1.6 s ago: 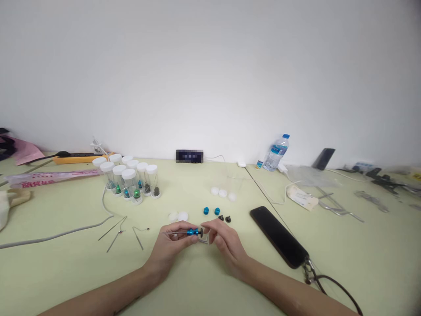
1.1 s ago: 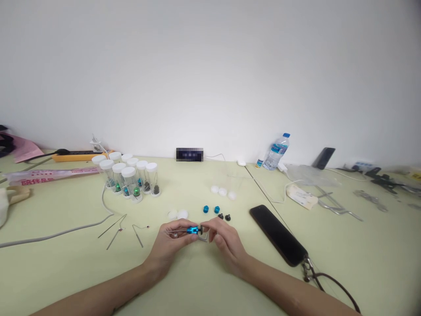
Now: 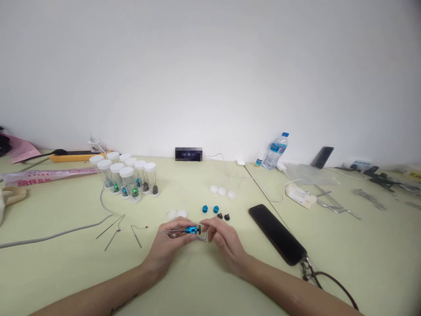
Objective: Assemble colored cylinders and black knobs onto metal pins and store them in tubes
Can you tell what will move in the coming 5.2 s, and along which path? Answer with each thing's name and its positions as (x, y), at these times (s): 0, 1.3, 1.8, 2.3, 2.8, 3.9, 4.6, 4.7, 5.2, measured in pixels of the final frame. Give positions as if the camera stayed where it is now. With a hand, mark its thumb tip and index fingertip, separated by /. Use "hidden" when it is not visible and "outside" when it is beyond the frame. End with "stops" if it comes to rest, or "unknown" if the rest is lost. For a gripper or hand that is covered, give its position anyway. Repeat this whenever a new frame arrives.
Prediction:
right hand: (216, 235)/(201, 225) (216, 234)/(202, 239) (218, 233)/(204, 231) (209, 230)/(214, 249) (207, 239)/(204, 234) (216, 236)/(201, 236) (214, 233)/(203, 232) (215, 234)/(202, 228) (216, 234)/(199, 229)

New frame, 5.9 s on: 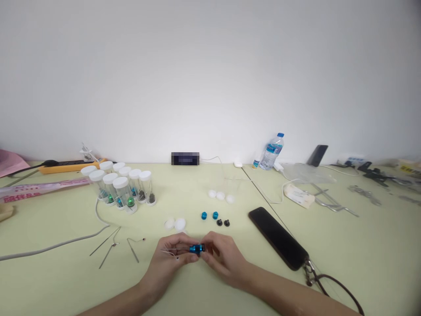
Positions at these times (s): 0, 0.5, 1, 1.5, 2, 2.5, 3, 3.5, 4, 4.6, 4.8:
blue cylinder and black knob on metal pin: (196, 249) (196, 253) (198, 254) (204, 263) (212, 238) (214, 234) (214, 235) (214, 235) (213, 234) (214, 237) (213, 238)
bent metal pin: (132, 248) (132, 248) (132, 248) (132, 248) (132, 248) (132, 248) (132, 248) (132, 248) (136, 252) (149, 248) (149, 248)
left hand: (199, 257)/(199, 245) (199, 261)/(199, 249) (199, 260)/(200, 251) (203, 269)/(217, 265) (165, 254)/(173, 239) (175, 241)/(178, 231) (175, 242)/(179, 234) (139, 217)/(141, 216) (133, 247)/(139, 241) (157, 229)/(159, 227) (185, 223)/(189, 222)
right hand: (203, 254)/(203, 252) (204, 257)/(205, 257) (203, 262)/(205, 259) (225, 251)/(207, 239) (228, 228)/(215, 230) (217, 224)/(216, 234) (220, 225)/(214, 231) (218, 224)/(211, 230) (222, 224)/(217, 231) (217, 227)/(214, 232) (219, 226)/(215, 233)

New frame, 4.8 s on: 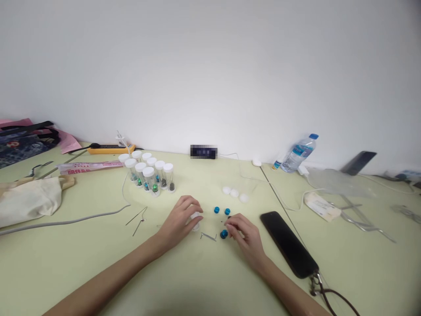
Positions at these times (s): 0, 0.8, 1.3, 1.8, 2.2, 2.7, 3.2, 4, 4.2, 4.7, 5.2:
blue cylinder and black knob on metal pin: (224, 233) (224, 235) (237, 167) (209, 177) (187, 198) (180, 180) (166, 177) (166, 177) (166, 177) (169, 177) (168, 165)
small metal hex key: (209, 236) (209, 236) (209, 236) (209, 236) (209, 236) (209, 236) hidden hidden hidden hidden (200, 220)
clear plastic tube: (227, 180) (226, 182) (195, 188) (193, 188) (194, 194) (182, 170) (170, 164) (173, 164) (174, 165) (175, 165) (166, 151)
left hand: (201, 216)/(204, 215) (233, 185)/(230, 180) (206, 190)/(210, 183) (206, 185)/(208, 179) (208, 193)/(211, 188) (185, 171)/(182, 165) (171, 160)/(170, 155) (174, 167)/(172, 160) (174, 166)/(173, 159) (175, 166)/(174, 159) (165, 150)/(165, 144)
right hand: (230, 224)/(226, 229) (232, 226)/(227, 234) (274, 158)/(263, 160) (236, 167)/(228, 171) (229, 178)/(205, 188) (204, 194)/(201, 199) (205, 224)/(203, 231) (215, 232)/(210, 241) (215, 229)/(211, 238) (212, 243)/(201, 245) (208, 221)/(207, 228)

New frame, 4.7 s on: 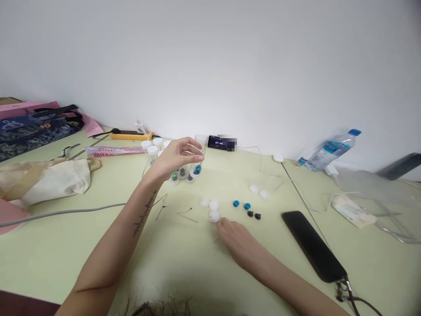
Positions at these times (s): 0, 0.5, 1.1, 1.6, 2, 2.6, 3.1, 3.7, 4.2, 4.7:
blue cylinder and black knob on metal pin: (197, 169) (198, 156) (206, 172) (213, 186) (219, 198) (208, 178) (206, 188) (208, 199) (209, 200) (211, 202)
small metal hex key: hidden (224, 214) (261, 185) (258, 188) (252, 186) hidden hidden hidden hidden hidden
clear plastic tube: (199, 156) (192, 141) (221, 178) (227, 188) (230, 188) (211, 164) (216, 180) (219, 191) stops
white tube cap: (205, 203) (205, 203) (205, 203) (205, 203) (205, 203) (205, 203) (243, 171) (241, 179) stops
left hand: (206, 158)/(203, 150) (198, 140)/(196, 134) (231, 188)/(235, 174) (237, 199)/(242, 183) (237, 199)/(241, 184) (220, 169)/(215, 160) (225, 177)/(228, 168) (233, 190)/(235, 181) (234, 190)/(236, 182) (236, 190)/(239, 182)
right hand: (234, 237)/(222, 238) (233, 216)/(233, 224) (276, 185)/(266, 188) (275, 192)/(267, 193) (271, 195)/(264, 189) (203, 211)/(208, 202) (240, 175)/(239, 158) (243, 183)/(236, 171) stops

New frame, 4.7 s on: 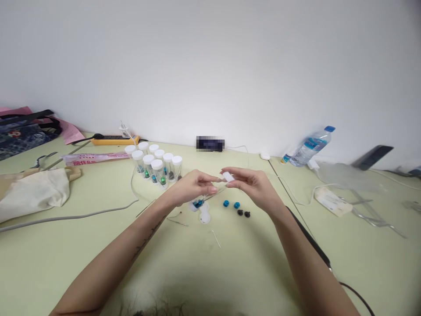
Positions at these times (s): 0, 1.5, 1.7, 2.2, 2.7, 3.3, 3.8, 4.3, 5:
blue cylinder and black knob on metal pin: (198, 204) (170, 184) stops
thin silver hex key: (216, 238) (216, 238) (216, 238) (216, 238) (216, 238) (213, 235) (211, 234) (220, 226) (223, 227)
clear plastic tube: (209, 193) (168, 173) (168, 174) (167, 175) (167, 176) stops
clear plastic tube: hidden (229, 174) (214, 178) (205, 181) stops
white tube cap: (228, 177) hidden hidden hidden hidden (165, 168) stops
blue cylinder: (226, 204) (226, 204) (226, 204) (226, 204) (224, 203) (199, 241) stops
bent metal pin: hidden (150, 205) (150, 205) hidden hidden hidden (151, 212) (191, 230) (200, 233)
left hand: (221, 190)/(225, 182) (176, 172)/(171, 164) (174, 174)/(170, 165) (175, 174)/(167, 162) (193, 167)/(189, 162) (146, 202)/(151, 203) (139, 212)/(147, 210) (195, 231)/(194, 230) (202, 237)/(202, 236)
right hand: (229, 182)/(222, 171) (241, 171)/(235, 165) (223, 177)/(216, 166) (207, 180)/(206, 163) (231, 203)/(228, 207) (200, 243)/(196, 235) (230, 238)/(221, 241) (228, 225)/(225, 232) (223, 222)/(224, 226)

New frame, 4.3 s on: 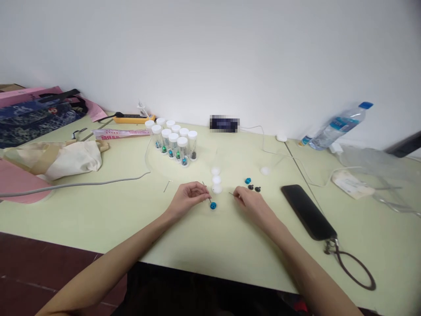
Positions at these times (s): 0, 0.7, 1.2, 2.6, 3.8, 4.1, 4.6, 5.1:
thin silver hex key: (232, 194) (236, 192) (234, 192) (227, 193) (225, 190) stops
bent metal pin: (207, 193) (215, 197) stops
left hand: (211, 194)/(209, 194) (216, 200)/(216, 200) (215, 199)/(216, 200) (217, 196)/(219, 184) (220, 192)/(224, 185) stops
right hand: (239, 195)/(237, 200) (235, 190)/(236, 195) (235, 191)/(236, 197) (232, 192)/(228, 194) (230, 191)/(225, 193) stops

